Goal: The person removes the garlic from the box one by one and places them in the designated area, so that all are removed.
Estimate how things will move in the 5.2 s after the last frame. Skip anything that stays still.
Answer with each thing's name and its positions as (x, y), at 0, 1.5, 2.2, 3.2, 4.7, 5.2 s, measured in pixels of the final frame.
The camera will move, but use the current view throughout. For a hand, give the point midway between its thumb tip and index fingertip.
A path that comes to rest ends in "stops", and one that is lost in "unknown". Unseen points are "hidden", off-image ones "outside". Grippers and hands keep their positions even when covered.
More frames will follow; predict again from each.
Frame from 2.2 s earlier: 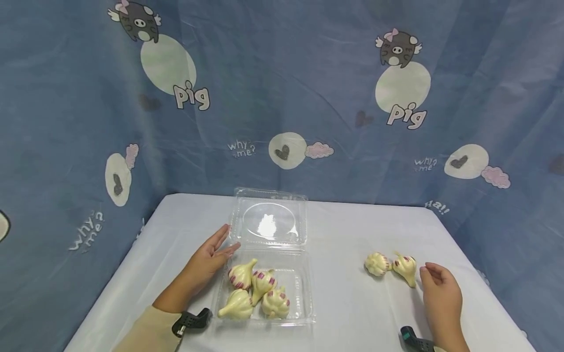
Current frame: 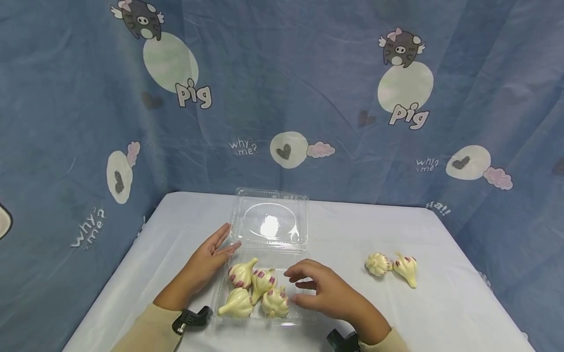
right hand: (275, 286) (261, 302) (259, 300) (261, 297) (266, 290) (269, 288)

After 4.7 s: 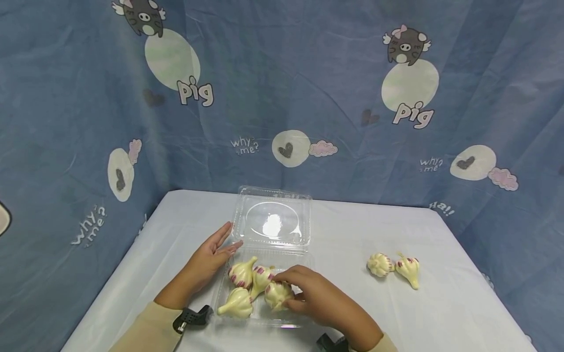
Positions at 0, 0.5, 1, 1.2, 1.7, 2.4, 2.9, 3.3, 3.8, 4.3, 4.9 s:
white garlic bulb with purple streaks: (279, 295) (281, 293) (287, 289) (290, 288) (300, 284) (313, 283) (324, 281) (330, 281) (337, 286) (342, 288) (354, 283)
right hand: (267, 290) (270, 288) (275, 284) (277, 284) (289, 280) (303, 278) (313, 276) (320, 277) (326, 281) (331, 283) (342, 280)

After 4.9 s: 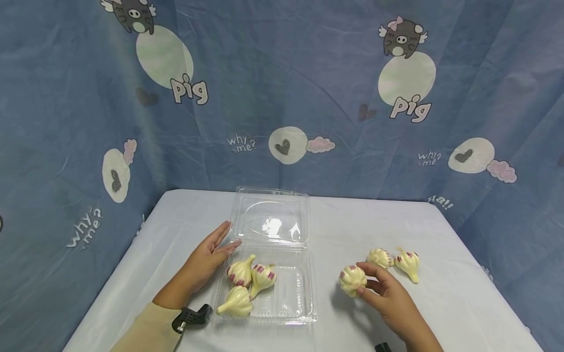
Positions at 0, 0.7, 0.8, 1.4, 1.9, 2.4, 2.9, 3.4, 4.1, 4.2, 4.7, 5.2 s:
white garlic bulb with purple streaks: (353, 280) (371, 273) (372, 273) (393, 271) (404, 268) (415, 266) (427, 267) (434, 267) (439, 269) (440, 269) (439, 272) (435, 274)
right hand: (341, 276) (360, 270) (362, 269) (381, 267) (392, 265) (403, 262) (418, 261) (423, 263) (429, 265) (429, 264) (429, 268) (426, 269)

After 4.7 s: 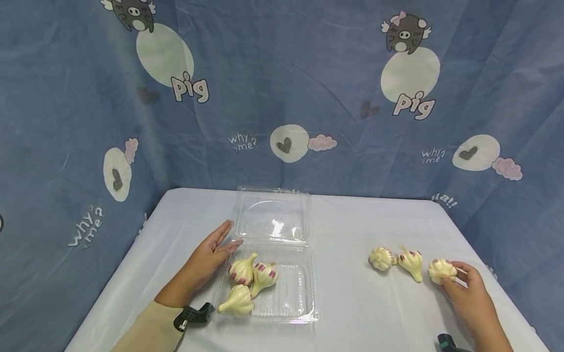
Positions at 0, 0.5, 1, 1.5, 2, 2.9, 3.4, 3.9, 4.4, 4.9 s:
right hand: (432, 268) (430, 268) (431, 269) (428, 269) (435, 274) (445, 273) (429, 259) (383, 250) (348, 257) (325, 259)

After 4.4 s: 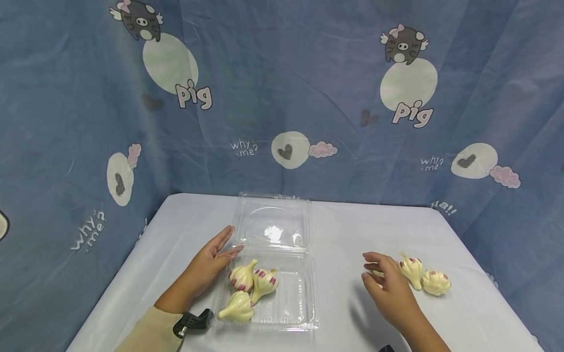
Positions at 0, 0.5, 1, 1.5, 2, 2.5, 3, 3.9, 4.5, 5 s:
right hand: (349, 263) (326, 265) (310, 267) (289, 271) (273, 279) (263, 283) (256, 280) (249, 281) (251, 286) (252, 286)

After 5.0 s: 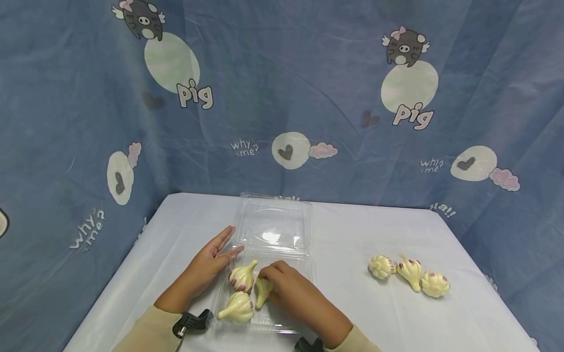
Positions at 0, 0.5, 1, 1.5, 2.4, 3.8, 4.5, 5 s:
white garlic bulb with purple streaks: (265, 286) (265, 287) (266, 285) (264, 282) (268, 275) (291, 267) (313, 266) (326, 267)
right hand: (252, 286) (253, 286) (253, 284) (253, 280) (255, 274) (279, 267) (301, 265) (313, 267)

